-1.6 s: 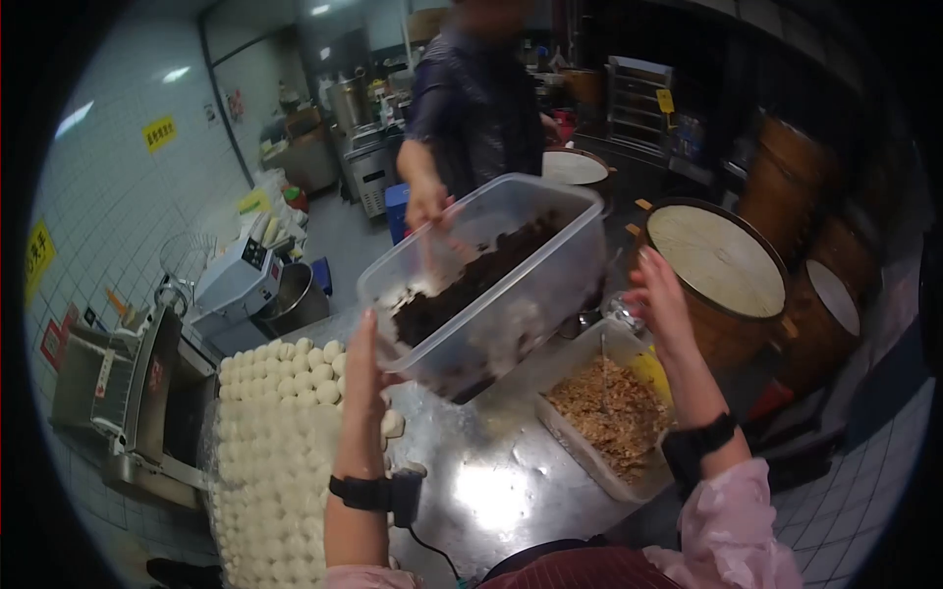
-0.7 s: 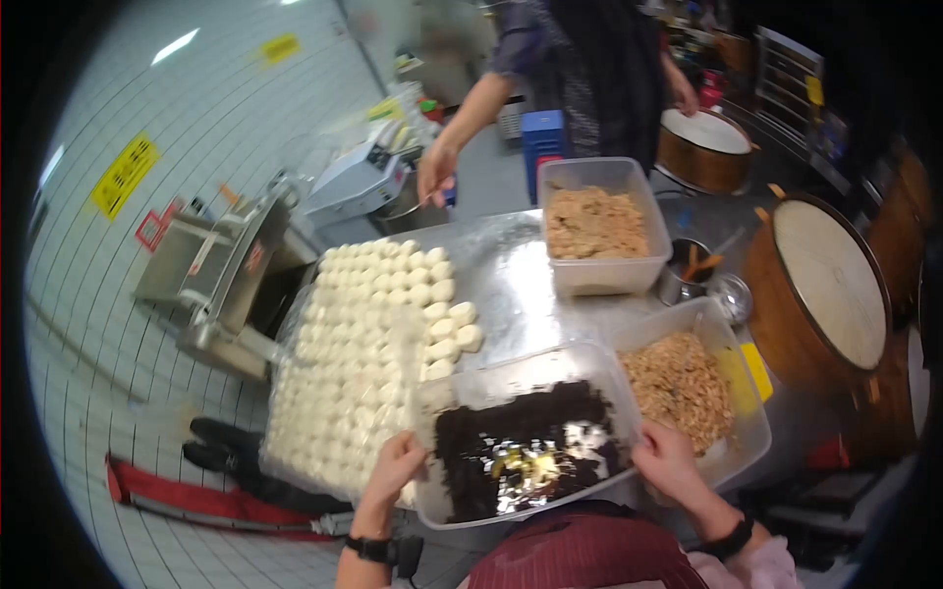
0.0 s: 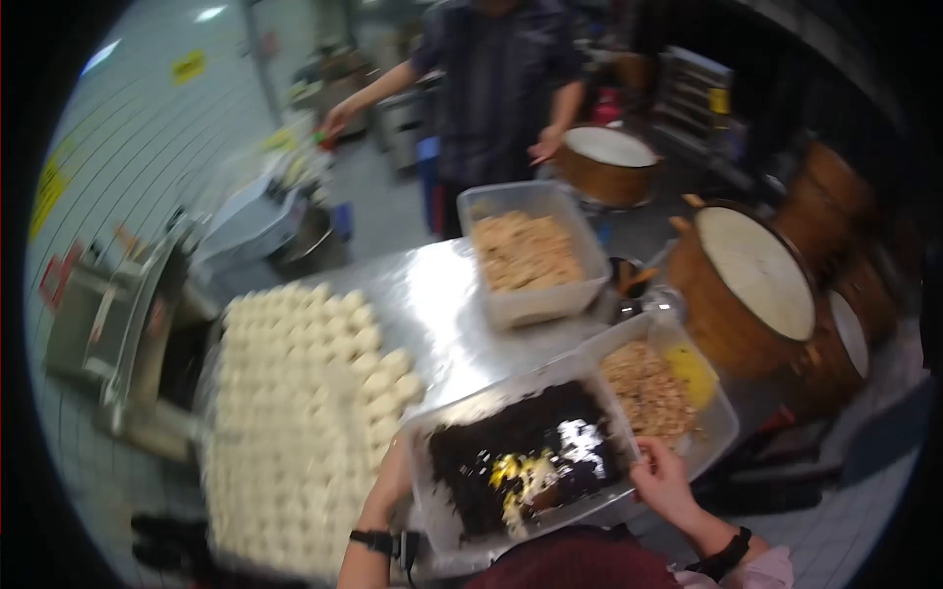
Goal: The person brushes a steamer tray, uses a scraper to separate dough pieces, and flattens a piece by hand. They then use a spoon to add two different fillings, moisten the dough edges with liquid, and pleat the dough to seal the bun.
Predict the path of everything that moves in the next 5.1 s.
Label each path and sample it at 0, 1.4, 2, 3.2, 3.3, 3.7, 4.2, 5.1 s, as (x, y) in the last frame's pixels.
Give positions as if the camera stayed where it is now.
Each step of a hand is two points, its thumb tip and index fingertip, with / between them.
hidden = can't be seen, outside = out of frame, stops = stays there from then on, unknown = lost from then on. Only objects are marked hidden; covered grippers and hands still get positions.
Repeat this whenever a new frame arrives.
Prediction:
clear tub of dark paste: (523, 459) (520, 461) (520, 461) (515, 453) (515, 451) (511, 432) (507, 417) (523, 403)
small steel bowl: (665, 305) hidden (442, 289) (414, 205) (414, 205) (414, 205) hidden hidden
small dough scrap: hidden hidden (432, 549) (424, 530) (420, 525) (430, 529) (446, 535) (422, 526)

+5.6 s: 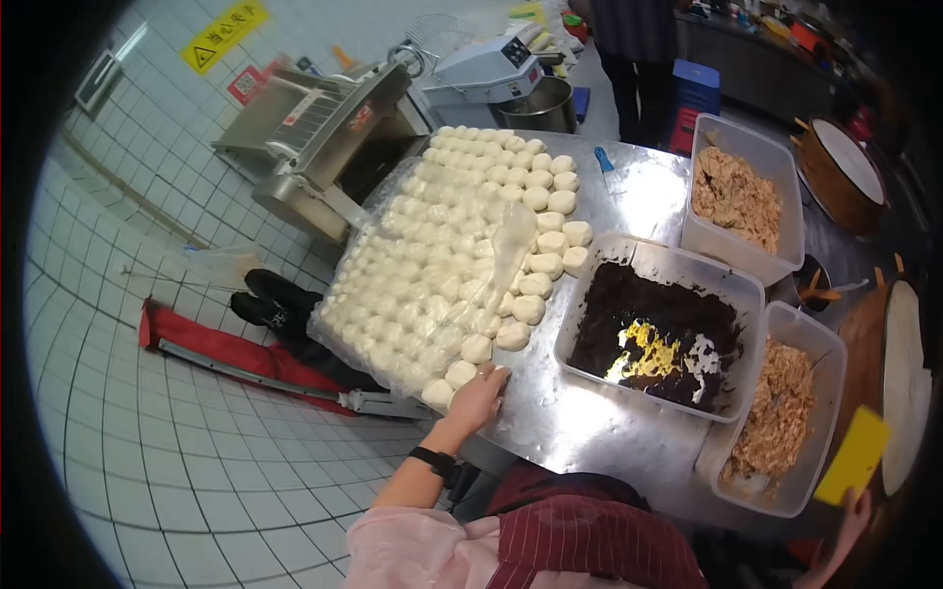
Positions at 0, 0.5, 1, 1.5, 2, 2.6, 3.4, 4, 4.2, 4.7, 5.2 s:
yellow plastic dough scraper: (853, 456) (648, 308) (535, 371) (534, 357) (527, 332) (544, 313) (564, 425) (559, 436) (544, 418) (650, 530) (745, 527)
clear plastic cover sheet: (423, 280) (413, 276) (420, 274) (424, 259) stops
small dough scrap: (500, 371) (575, 386) stops
white dough ball: hidden (511, 333) (511, 333) (511, 333) (528, 328) (550, 334) stops
dough piece for bun wrapper: hidden hidden (470, 332) (470, 332) (470, 332) (501, 356) (512, 389) (499, 352) (499, 352) (526, 346) (520, 350)
left hand: (500, 391)/(501, 374) (487, 361)/(499, 346) (428, 301)/(436, 295) (524, 297)/(530, 269) (519, 317)/(532, 293) (518, 349)/(533, 317) (509, 393)/(522, 390) (462, 406)/(480, 399) (464, 400)/(481, 387) (509, 349)/(521, 336) (512, 363)/(524, 333)
right hand: (853, 491)/(853, 488) (619, 395)/(634, 368) (528, 395)/(539, 392) (532, 372)/(540, 372) (514, 359)/(523, 365) (532, 345)/(535, 351) (555, 466)/(562, 463) (557, 468)/(552, 471) (546, 450)/(544, 458) (641, 548)/(634, 541) (741, 547)/(736, 548)

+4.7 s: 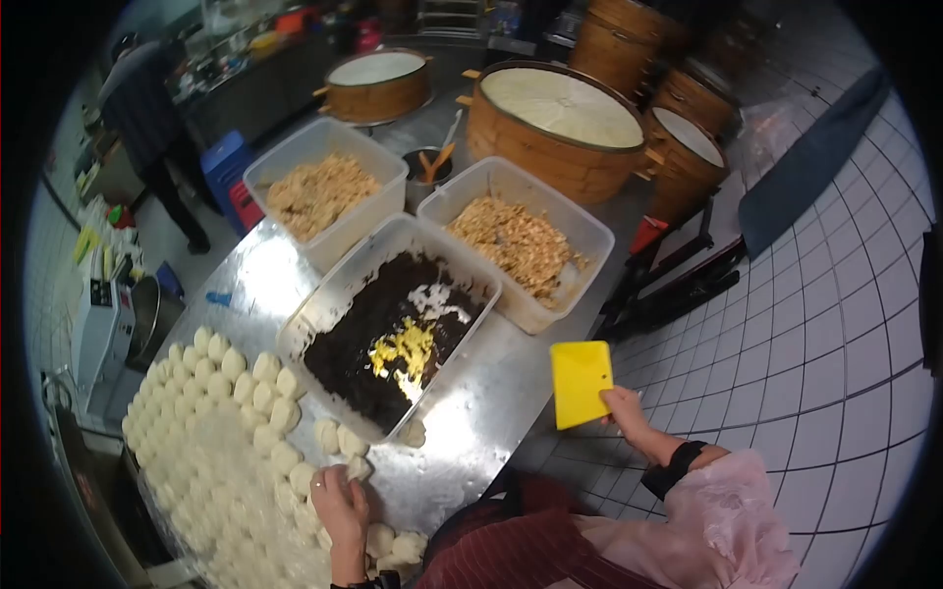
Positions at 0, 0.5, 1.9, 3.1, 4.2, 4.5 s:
yellow plastic dough scraper: (582, 383) (606, 291) (576, 233) stops
dough piece for bun wrapper: (357, 470) (360, 476) (436, 461) (431, 486) (397, 492) (396, 489)
left hand: (356, 487)/(345, 471) (372, 489)/(343, 467) (441, 469)/(416, 448) (420, 487)/(413, 482) (376, 491)/(380, 491) (398, 489)/(402, 489)
right hand: (599, 391)/(590, 398) (624, 295)/(623, 300) (472, 397)/(428, 374) (430, 473)/(417, 462) (448, 492)/(416, 494) (443, 490)/(410, 491)

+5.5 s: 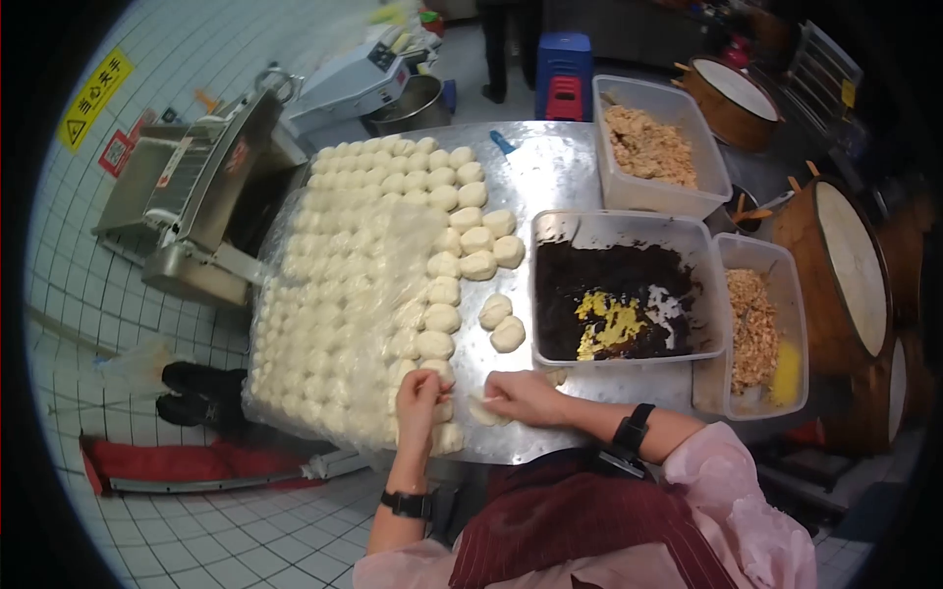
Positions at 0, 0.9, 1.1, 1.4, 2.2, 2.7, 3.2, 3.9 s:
small dough scrap: (556, 377) (549, 380) (491, 382) (447, 387) hidden hidden hidden hidden
dough piece for bun wrapper: (488, 408) (456, 409) (418, 418) (393, 408) (436, 391) (490, 404) (551, 400) (582, 364)
left hand: (436, 376)/(440, 376) (417, 393)/(445, 375) (384, 407)/(407, 387) (365, 394)/(384, 378) (433, 383)/(451, 372) (481, 384)/(496, 380) (546, 386)/(551, 381) (555, 337)/(572, 336)
right hand: (494, 405)/(497, 396) (550, 392)/(553, 371) (497, 393)/(492, 373) (469, 354)/(464, 325) (439, 365)/(442, 360) (508, 383)/(507, 376) (570, 389)/(564, 374) (600, 338)/(601, 328)

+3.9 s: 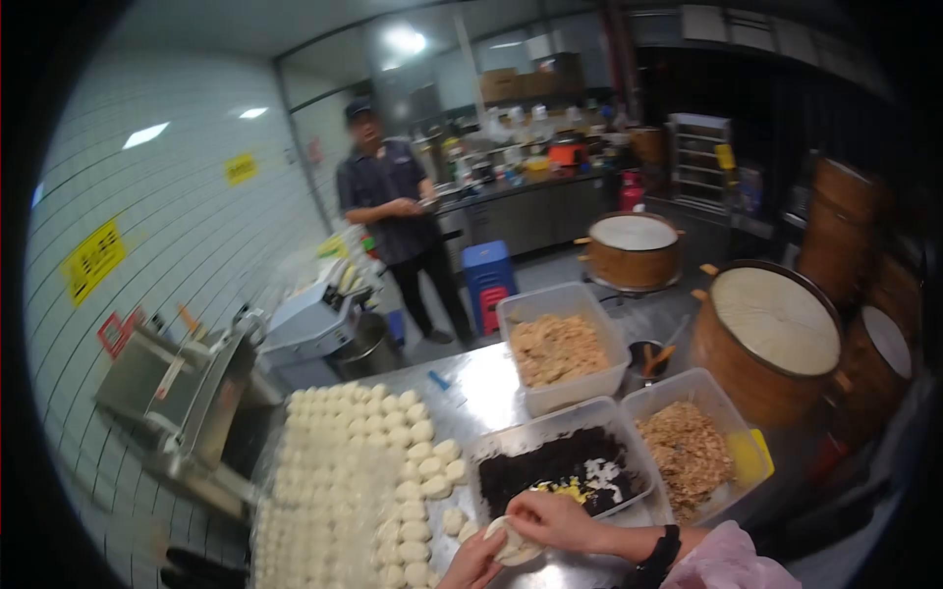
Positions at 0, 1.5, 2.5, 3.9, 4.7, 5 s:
small steel bowl: hidden (387, 389) (619, 563) (604, 557) stops
dough piece for bun wrapper: (514, 540) (397, 567) (451, 537) (660, 472) (651, 465) (650, 467)
metal fork: hidden hidden (678, 430) (692, 442) (709, 456) (713, 435)
left hand: (489, 527)/(511, 523) (378, 569)/(397, 561) (413, 527)/(434, 504) (656, 460)/(660, 457) (649, 452)/(652, 448) (649, 454)/(651, 450)
right hand: (513, 521)/(515, 513) (407, 389)/(416, 390) (641, 566)/(640, 544) (697, 421)/(697, 421) (734, 441)/(736, 442) (728, 441)/(727, 441)

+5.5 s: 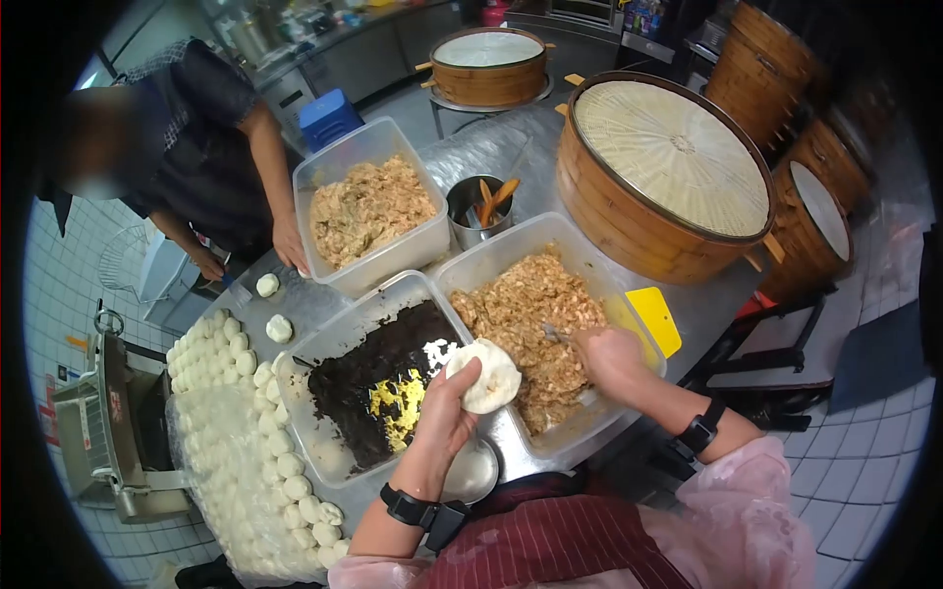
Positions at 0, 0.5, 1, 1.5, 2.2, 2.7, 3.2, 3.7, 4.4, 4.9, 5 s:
dough piece for bun wrapper: (483, 375) (498, 341) (470, 349) (486, 351) (336, 445) (297, 461) (284, 442) (278, 438) (300, 424) (315, 440) (324, 449)
metal fork: (561, 334) (541, 357) (537, 324) (540, 357) (628, 334) stops
metal spoon with dark paste: (305, 364) (305, 364) (305, 364) (305, 364) (305, 364) (310, 369) (390, 378) (352, 384) (349, 386) (384, 337) hidden
left hand: (472, 360)/(481, 348) (517, 353)/(500, 325) (486, 351)/(467, 326) (506, 351)/(487, 328) (315, 434)/(323, 418) (281, 456)/(286, 441) (267, 435)/(275, 422) (261, 431)/(270, 417) (297, 421)/(294, 400) (308, 440)/(316, 411) (325, 452)/(327, 421)
right hand: (588, 352)/(589, 352) (577, 370)/(583, 369) (575, 343)/(574, 340) (576, 366)/(576, 363) (484, 358)/(479, 350) (314, 384)/(302, 374) (382, 379)/(387, 378) (345, 393)/(359, 396) (356, 399)/(365, 407) (382, 351)/(385, 343) (370, 389)/(369, 378)

